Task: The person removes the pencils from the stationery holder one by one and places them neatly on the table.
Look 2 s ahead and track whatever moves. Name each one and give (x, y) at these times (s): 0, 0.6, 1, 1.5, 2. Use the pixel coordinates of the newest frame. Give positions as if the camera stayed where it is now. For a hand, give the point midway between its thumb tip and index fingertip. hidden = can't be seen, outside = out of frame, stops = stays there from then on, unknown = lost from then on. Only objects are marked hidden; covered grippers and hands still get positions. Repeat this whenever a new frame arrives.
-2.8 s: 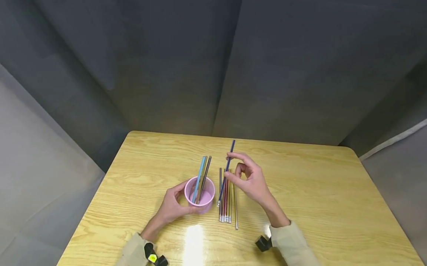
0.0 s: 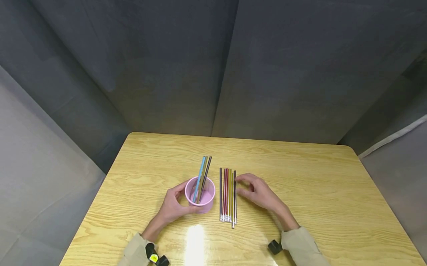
right hand: (242, 184) (235, 179) (225, 180) (217, 180) (216, 177)

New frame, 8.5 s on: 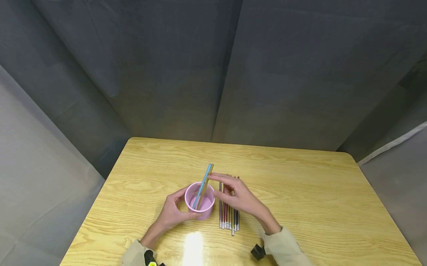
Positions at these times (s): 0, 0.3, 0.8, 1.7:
yellow pencil: (205, 187) (205, 187) (208, 185) (216, 180)
right hand: (218, 185) (215, 188) (216, 185) (225, 176)

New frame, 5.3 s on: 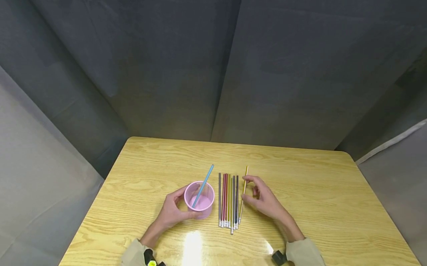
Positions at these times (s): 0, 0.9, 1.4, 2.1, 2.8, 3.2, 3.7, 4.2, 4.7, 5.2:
yellow pencil: (244, 195) (242, 198) (240, 208) stops
light blue pencil: (204, 186) (204, 186) (204, 186) (204, 186) (204, 186) (204, 186) (203, 186) (205, 185) (210, 183) (214, 180)
right hand: (248, 186) (246, 189) (246, 186) (231, 187) (222, 185) (217, 185) (215, 183) (217, 182) (221, 179) (223, 178)

